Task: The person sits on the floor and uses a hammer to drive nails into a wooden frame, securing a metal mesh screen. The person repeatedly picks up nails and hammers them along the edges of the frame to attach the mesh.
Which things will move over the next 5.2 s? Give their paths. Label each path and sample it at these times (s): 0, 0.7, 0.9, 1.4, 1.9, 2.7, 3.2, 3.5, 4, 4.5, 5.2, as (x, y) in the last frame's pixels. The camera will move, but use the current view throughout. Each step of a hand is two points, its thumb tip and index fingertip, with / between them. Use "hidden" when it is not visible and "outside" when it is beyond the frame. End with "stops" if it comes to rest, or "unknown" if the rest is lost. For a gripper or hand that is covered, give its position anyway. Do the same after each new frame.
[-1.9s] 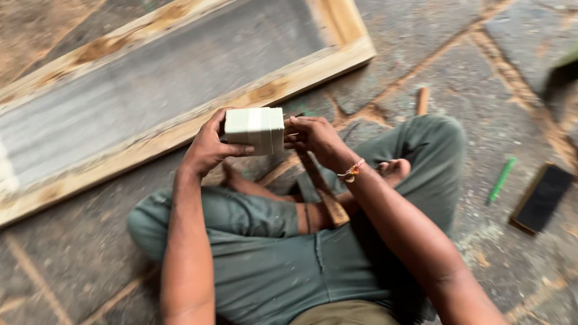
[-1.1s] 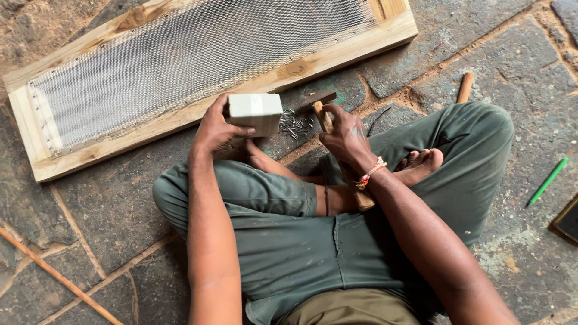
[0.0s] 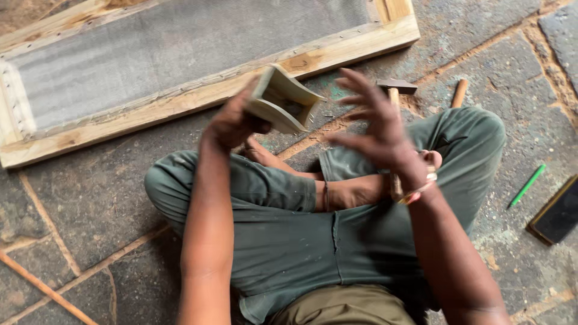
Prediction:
pale green box: (283, 99) (536, 101) (531, 104) (527, 96) stops
wooden frame with mesh screen: (194, 61) (194, 61) (194, 61) (194, 61) (194, 61) (207, 32) (230, 22) outside outside outside (255, 3)
left hand: (263, 104)/(273, 81) (298, 134)/(299, 138) (300, 135)/(300, 136) (305, 135)/(313, 134) (301, 136)/(306, 135) (228, 94)/(229, 100) (230, 93)/(231, 95) (229, 52)/(228, 55) outside (273, 6)/(273, 16) (230, 64)/(227, 72)
right hand: (331, 138)/(348, 78) (529, 105)/(553, 100) (524, 116)/(539, 115) (430, 91)/(467, 62) (394, 101)/(423, 72) outside outside outside outside outside (337, 51)/(353, 56)

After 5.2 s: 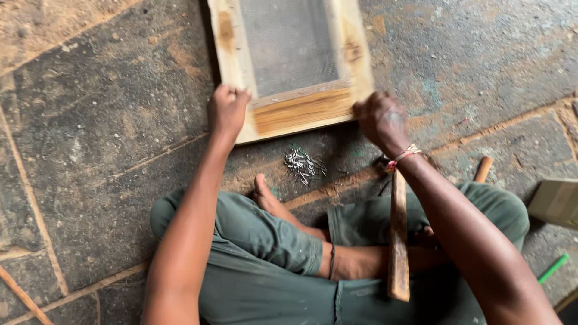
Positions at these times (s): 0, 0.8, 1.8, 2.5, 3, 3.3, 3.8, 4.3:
wooden frame with mesh screen: (287, 41) (267, 85) stops
left hand: (249, 93)/(244, 100) (218, 105)/(214, 110) (222, 104)/(217, 108) (222, 109)/(216, 116) (231, 111)/(226, 114) (232, 109)/(228, 111) (252, 98)/(249, 104) (259, 98)/(254, 105)
right hand: (360, 101)/(374, 108) (349, 179)/(358, 182) (356, 173)/(360, 177) (336, 179)/(344, 184) (331, 185)/(336, 184) (342, 167)/(348, 167) (369, 199)/(394, 174) (381, 191)/(400, 155)

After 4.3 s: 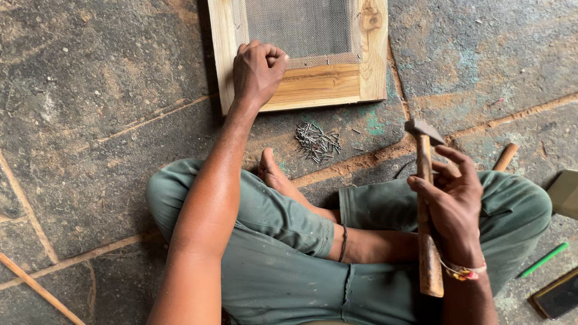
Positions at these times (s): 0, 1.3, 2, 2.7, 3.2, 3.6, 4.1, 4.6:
wooden-handled hammer: (427, 208) (342, 74) (335, 93) (308, 64) (312, 63) (324, 92) (327, 85) (323, 97)
left hand: (283, 58)/(277, 64) (280, 67)/(274, 72) (278, 68)/(274, 64) (228, 41)/(193, 31) (232, 41)/(198, 32) (233, 41)/(199, 33) (233, 37)/(197, 28) (231, 33)/(201, 25)
right hand: (410, 177)/(436, 143) (333, 74)/(324, 54) (330, 91)/(317, 61) (324, 75)/(315, 45) (328, 84)/(320, 58) (329, 87)/(324, 62) (334, 81)/(329, 53) (330, 90)/(318, 65)

